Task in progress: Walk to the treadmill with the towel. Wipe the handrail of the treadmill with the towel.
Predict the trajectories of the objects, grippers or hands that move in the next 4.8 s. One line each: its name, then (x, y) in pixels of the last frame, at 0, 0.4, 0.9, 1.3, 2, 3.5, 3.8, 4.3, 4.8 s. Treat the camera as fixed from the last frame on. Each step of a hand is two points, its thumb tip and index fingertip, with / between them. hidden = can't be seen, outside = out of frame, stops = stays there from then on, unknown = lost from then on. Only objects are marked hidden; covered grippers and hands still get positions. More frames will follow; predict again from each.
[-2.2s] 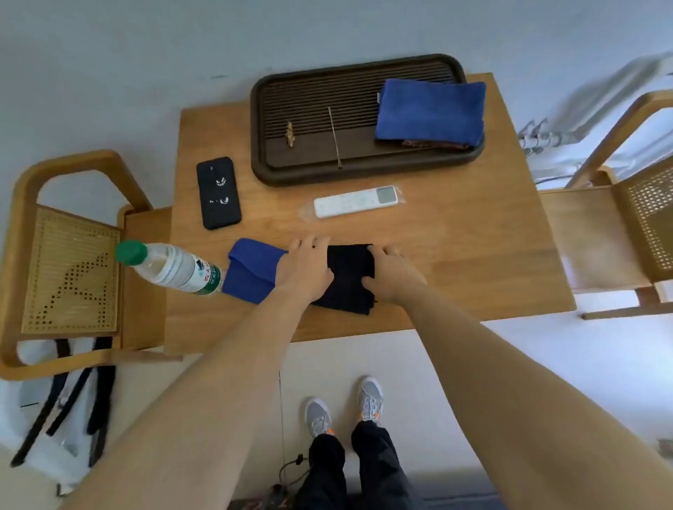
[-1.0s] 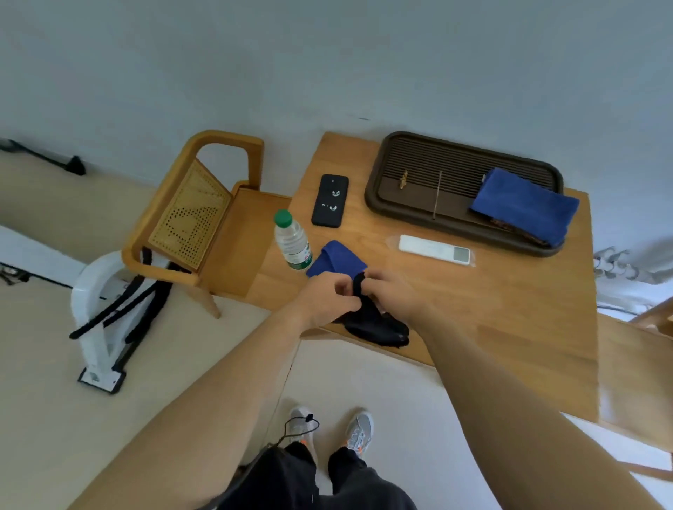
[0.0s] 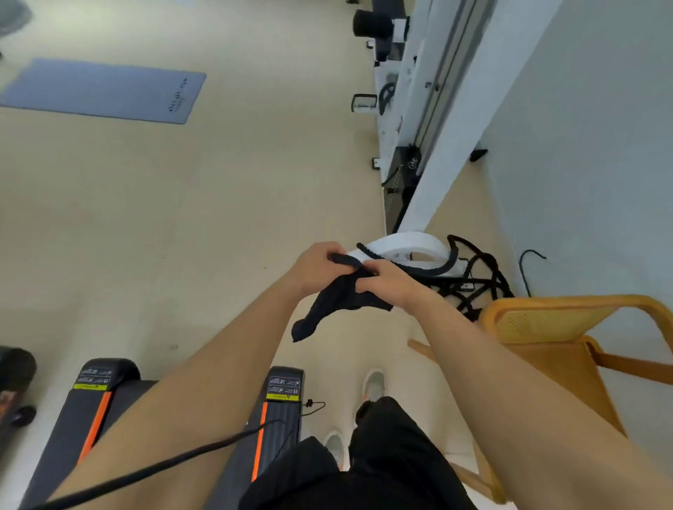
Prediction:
black towel: (339, 294) (275, 208) (150, 160) (47, 231) outside hidden hidden hidden hidden
left hand: (353, 270)/(346, 271) (248, 168)/(251, 176) (111, 150)/(112, 157) outside outside unknown
right hand: (358, 289)/(356, 288) (261, 179)/(265, 182) (120, 142)/(139, 152) outside/(16, 207) outside unknown

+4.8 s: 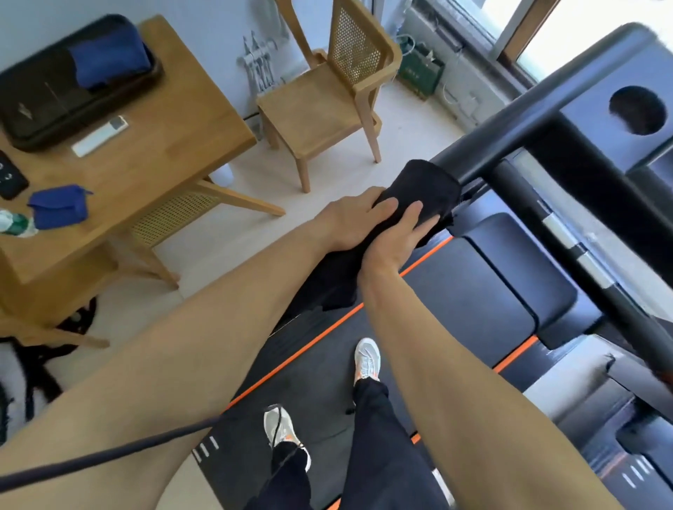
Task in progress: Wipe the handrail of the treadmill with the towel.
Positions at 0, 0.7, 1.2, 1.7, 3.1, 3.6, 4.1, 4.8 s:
black towel: (379, 231) (267, 298) (247, 328) (249, 305) (352, 254) (370, 239) (427, 191) (446, 173)
left hand: (392, 199)/(389, 200) (234, 315)/(242, 321) (227, 292)/(248, 298) (227, 334)/(224, 308) (350, 219)/(350, 211) (365, 210)/(361, 224) (439, 149)/(424, 172) (471, 136)/(470, 166)
right hand: (415, 206)/(432, 213) (249, 324)/(299, 296) (224, 278)/(245, 287) (268, 314)/(260, 269) (368, 255)/(380, 252) (383, 233)/(398, 243) (466, 181)/(471, 192) (480, 128)/(525, 107)

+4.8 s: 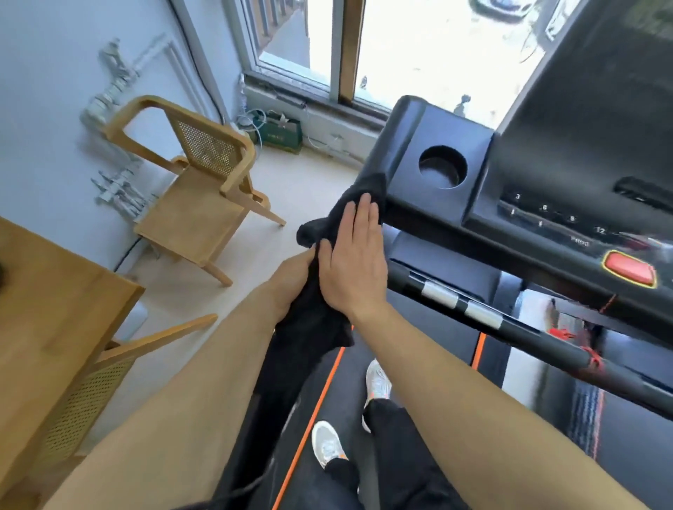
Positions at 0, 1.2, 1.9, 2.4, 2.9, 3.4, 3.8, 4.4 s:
black towel: (321, 289) (413, 157) (421, 163) (427, 147) (429, 158) (406, 184) (406, 185) (417, 183)
left hand: (324, 248)/(339, 269) (408, 86)/(396, 100) (428, 97)/(421, 112) (419, 143)/(415, 114) (430, 154)/(434, 123) (405, 150)/(402, 124) (426, 173)/(416, 138) (428, 169)/(404, 115)
right hand: (328, 240)/(356, 204) (444, 97)/(445, 121) (441, 112)/(448, 131) (433, 153)/(463, 133) (437, 155)/(467, 126) (414, 184)/(419, 182) (440, 185)/(452, 195) (432, 189)/(453, 180)

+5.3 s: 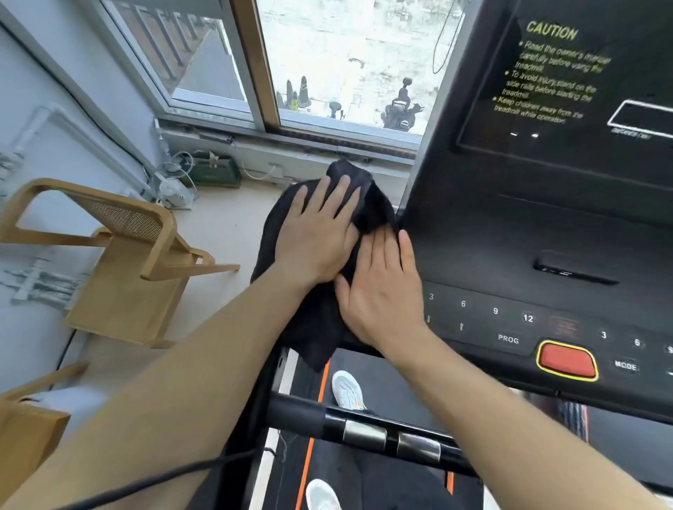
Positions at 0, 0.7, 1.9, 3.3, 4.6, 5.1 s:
black towel: (328, 263) (323, 278) (309, 307) (346, 450) (337, 425) (385, 429)
left hand: (350, 224)/(352, 193) (341, 234)/(346, 198) (291, 329)/(283, 281) (309, 459)/(319, 425) (314, 440)/(315, 425) (366, 456)/(375, 407)
right hand: (342, 274)/(377, 232) (326, 300)/(351, 250) (303, 320)/(343, 283) (404, 470)/(389, 428) (336, 455)/(343, 436) (393, 475)/(397, 419)

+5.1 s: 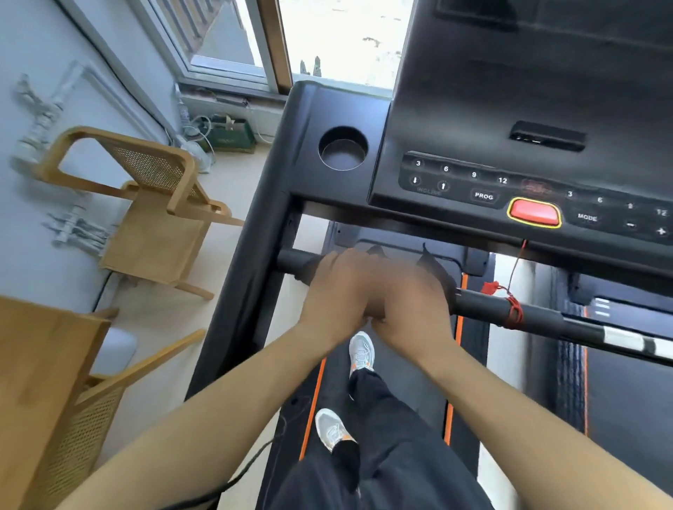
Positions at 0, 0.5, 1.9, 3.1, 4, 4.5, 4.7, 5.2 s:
black towel: (376, 279) (362, 279) (396, 289) (438, 314) (454, 304) (452, 302) (451, 300) (443, 304)
left hand: (361, 302)/(369, 263) (343, 295)/(351, 264) (379, 293)/(380, 282) (444, 325)/(440, 308) (433, 308)/(436, 295) (437, 312)/(432, 297) (426, 298)/(436, 293) (402, 308)/(427, 265)
right hand: (382, 313)/(387, 270) (362, 294)/(376, 274) (409, 302)/(410, 290) (467, 329)/(466, 318) (458, 311)/(465, 302) (460, 320)/(464, 308) (472, 295)/(466, 296) (455, 348)/(467, 300)

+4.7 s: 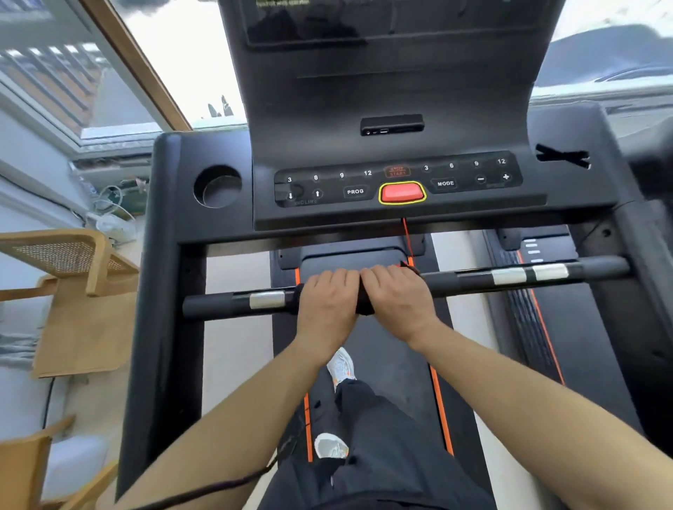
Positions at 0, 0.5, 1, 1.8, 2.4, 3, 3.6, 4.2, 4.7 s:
black towel: (363, 292) (352, 299) (426, 346) (464, 292) (458, 283) (459, 283) (493, 280) (509, 277) (512, 275)
left hand: (341, 298)/(347, 291) (319, 315)/(327, 269) (401, 336)/(386, 327) (451, 292)/(443, 282) (444, 293)/(444, 286) (444, 288)/(445, 283) (477, 285)/(481, 274) (500, 280)/(494, 273) (496, 279)/(498, 271)
right hand: (378, 282)/(374, 284) (376, 336)/(372, 288) (469, 313)/(460, 321) (471, 292)/(473, 279) (468, 289)/(468, 281) (473, 283)/(470, 279) (518, 278)/(510, 271) (522, 283)/(525, 276) (529, 285)/(532, 272)

